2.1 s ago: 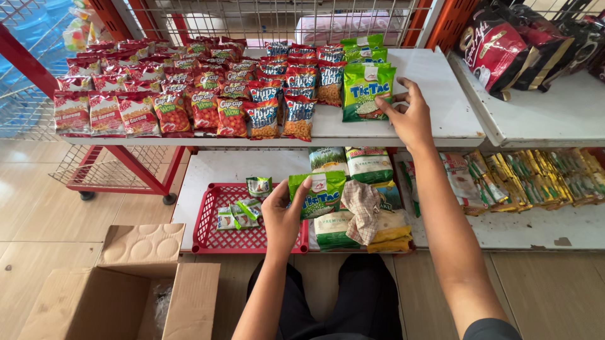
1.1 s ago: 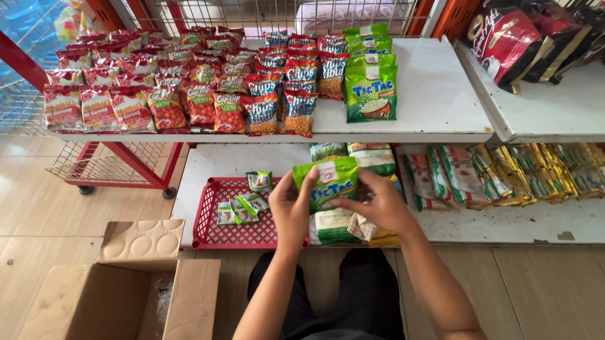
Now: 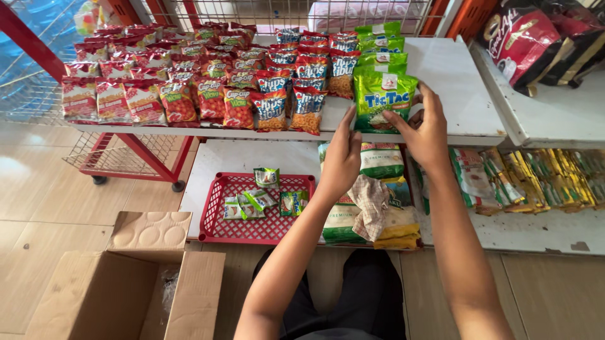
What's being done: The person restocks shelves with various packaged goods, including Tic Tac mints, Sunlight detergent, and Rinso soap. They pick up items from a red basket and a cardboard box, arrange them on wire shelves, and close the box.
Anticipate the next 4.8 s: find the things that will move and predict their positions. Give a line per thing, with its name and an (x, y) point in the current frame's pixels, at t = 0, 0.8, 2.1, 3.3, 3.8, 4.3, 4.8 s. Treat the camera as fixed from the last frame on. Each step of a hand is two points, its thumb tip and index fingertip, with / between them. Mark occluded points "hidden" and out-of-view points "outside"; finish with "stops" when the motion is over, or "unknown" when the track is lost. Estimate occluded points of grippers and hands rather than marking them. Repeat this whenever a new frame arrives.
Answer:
green Tic Tac snack packet: (293, 203) (293, 203) (293, 203) (283, 212) (281, 191) (298, 201) (338, 205)
green Tic Tac snack packet: (258, 200) (258, 200) (258, 200) (253, 206) (253, 200) (275, 200) (308, 206)
green Tic Tac snack packet: (233, 208) (233, 208) (233, 208) (230, 208) (222, 207) (253, 200) (285, 201)
green Tic Tac snack packet: (248, 208) (248, 208) (248, 208) (242, 204) (237, 193) (264, 201) (295, 207)
left hand: (358, 134)/(353, 106) (365, 110)/(353, 84) (250, 254)/(245, 240) (243, 207)/(234, 214) (235, 208)/(228, 213) (275, 219)/(266, 210) (304, 224)/(296, 215)
right hand: (385, 113)/(416, 80) (386, 107)/(402, 94) (279, 216)/(284, 196) (286, 222)/(280, 214) (281, 208)/(284, 198) (300, 216)/(296, 204) (333, 217)/(359, 187)

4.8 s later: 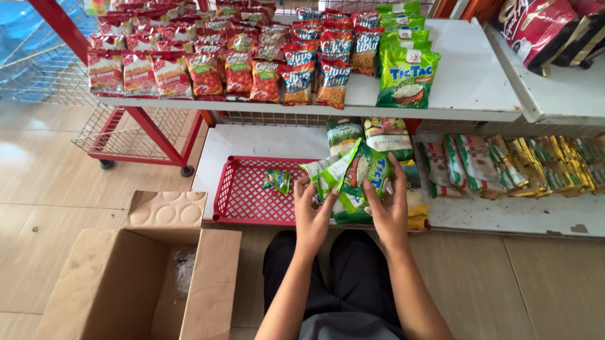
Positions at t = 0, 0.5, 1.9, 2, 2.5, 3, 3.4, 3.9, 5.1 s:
green Tic Tac snack packet: (367, 174) (368, 171) (473, 51) (470, 51) (450, 28) (448, 14) (455, 13) stops
green Tic Tac snack packet: (336, 177) (335, 170) (408, 145) (414, 145) (429, 136) (435, 137) (433, 121) (486, 75) (512, 2)
green Tic Tac snack packet: (315, 171) hidden (393, 106) (398, 104) (413, 90) (422, 87) (415, 77) (394, 87) (403, 70)
green Tic Tac snack packet: (324, 177) hidden (385, 128) (388, 124) (409, 115) (413, 112) (400, 100) (402, 120) (410, 111)
left hand: (335, 191)/(326, 183) (336, 180)/(335, 174) (382, 143)/(375, 137) (387, 140)/(379, 135) (403, 132)/(398, 128) (409, 129)/(405, 129) (403, 119)/(396, 118) (387, 121)/(383, 116) (397, 111)/(390, 106)
right hand: (365, 183)/(390, 155) (363, 184)/(389, 155) (480, 55)/(513, 7) (478, 52)/(505, 15) (445, 51)/(448, 35) (456, 27)/(457, 6) (469, 93)/(450, 70) (499, 89)/(527, 75) (524, 25)/(531, 19)

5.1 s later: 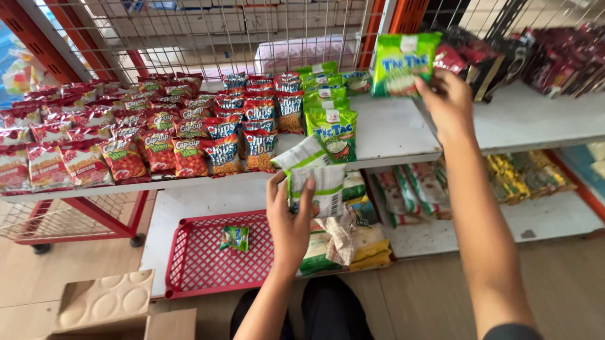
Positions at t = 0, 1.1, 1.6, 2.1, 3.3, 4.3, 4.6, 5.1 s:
green Tic Tac snack packet: (405, 65) (354, 83) stops
green Tic Tac snack packet: (302, 154) (311, 151) (333, 141) (305, 204) (328, 231) (394, 143) (387, 86) (371, 89)
green Tic Tac snack packet: (318, 191) (322, 191) (303, 203) (269, 199) (288, 217) (323, 176) (331, 180) (334, 184)
left hand: (312, 185)/(306, 178) (314, 184)/(310, 176) (294, 201)/(292, 194) (282, 206)/(283, 197) (300, 215)/(292, 207) (313, 181)/(309, 172) (320, 179)/(315, 169) (320, 189)/(316, 179)
right hand: (418, 84)/(423, 78) (384, 80)/(382, 72) (351, 152)/(357, 128) (323, 238)/(306, 230) (341, 208)/(336, 190) (412, 149)/(415, 146) (398, 90)/(399, 93) (383, 93)/(386, 95)

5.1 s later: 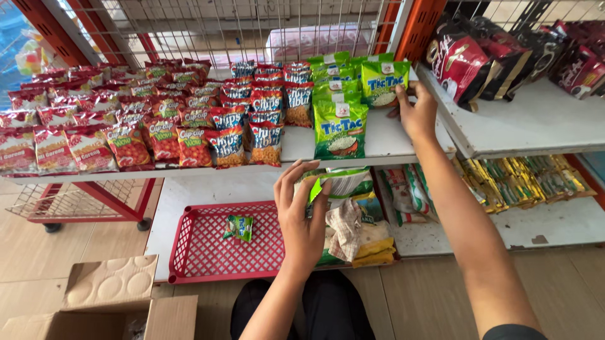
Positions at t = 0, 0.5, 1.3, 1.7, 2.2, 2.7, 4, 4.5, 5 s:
green Tic Tac snack packet: (385, 84) (378, 95) stops
green Tic Tac snack packet: (340, 184) (341, 187) (334, 207) (317, 217) (320, 216) (325, 227) (410, 148) (389, 100) (383, 104)
left hand: (326, 189)/(321, 178) (328, 195)/(324, 183) (320, 207)/(317, 195) (299, 214)/(302, 201) (282, 217)/(295, 194) (302, 220)/(307, 194) (356, 219)/(339, 184) (352, 198)/(330, 163) (329, 202)/(322, 183)
right hand: (398, 88)/(400, 90) (389, 86)/(414, 62) (414, 80)/(431, 53) (327, 237)/(322, 202) (339, 229)/(318, 223) (354, 236)/(370, 183) (442, 143)/(442, 140) (411, 85)/(415, 79) (415, 95)/(428, 80)

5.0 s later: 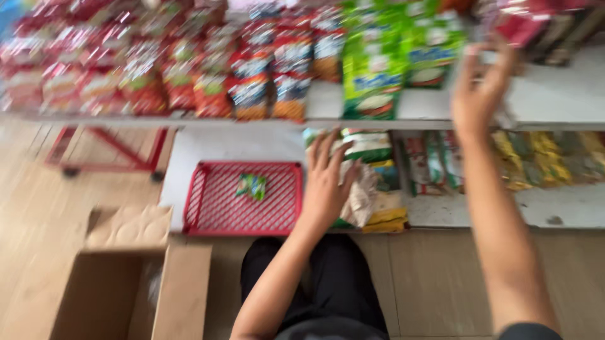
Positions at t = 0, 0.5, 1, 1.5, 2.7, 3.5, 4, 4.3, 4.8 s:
green Tic Tac snack packet: (251, 186) (251, 186) (245, 183) (250, 222) (339, 213) (462, 73) (433, 74) (433, 74) (428, 95)
left hand: (357, 164)/(352, 143) (265, 240)/(249, 223) (206, 244)/(192, 233) (235, 231)/(237, 219) (301, 207)/(303, 205) (359, 170)/(367, 159) (344, 171)/(355, 165) (337, 175)/(347, 167) (255, 233)/(256, 224)
right hand: (472, 47)/(492, 28) (280, 222)/(281, 206) (249, 210)/(243, 195) (259, 252)/(250, 243) (352, 196)/(355, 193) (476, 95)/(492, 80) (447, 90)/(457, 81) (449, 86)/(463, 77) (340, 196)/(355, 164)

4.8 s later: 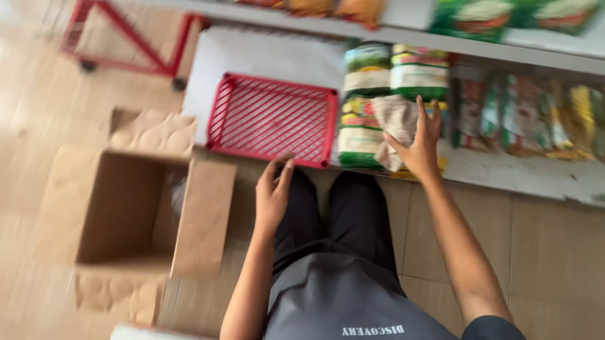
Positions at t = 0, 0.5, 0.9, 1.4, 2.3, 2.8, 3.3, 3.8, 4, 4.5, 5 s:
brown cardboard box: (137, 210) (101, 217) (105, 211) (96, 235) (101, 250) (102, 240) (113, 226) (104, 237) (114, 241) (113, 236) (72, 235)
left hand: (290, 161)/(292, 152) (200, 211)/(167, 206) (194, 225)/(184, 226) (180, 262)/(165, 255) (150, 290)/(142, 263) (134, 269)/(126, 260) (123, 229)/(56, 236) (115, 257)/(77, 259) (118, 273)/(105, 254) (187, 254)/(137, 259) (133, 251)/(97, 268)
right hand: (387, 135)/(417, 99) (288, 173)/(283, 149) (290, 159)/(287, 145) (232, 143)/(232, 135) (210, 197)/(196, 194) (234, 182)/(196, 194) (221, 190)/(207, 185) (195, 190)/(186, 171) (195, 188)/(186, 168) (206, 185)/(211, 163) (181, 214)/(185, 179)

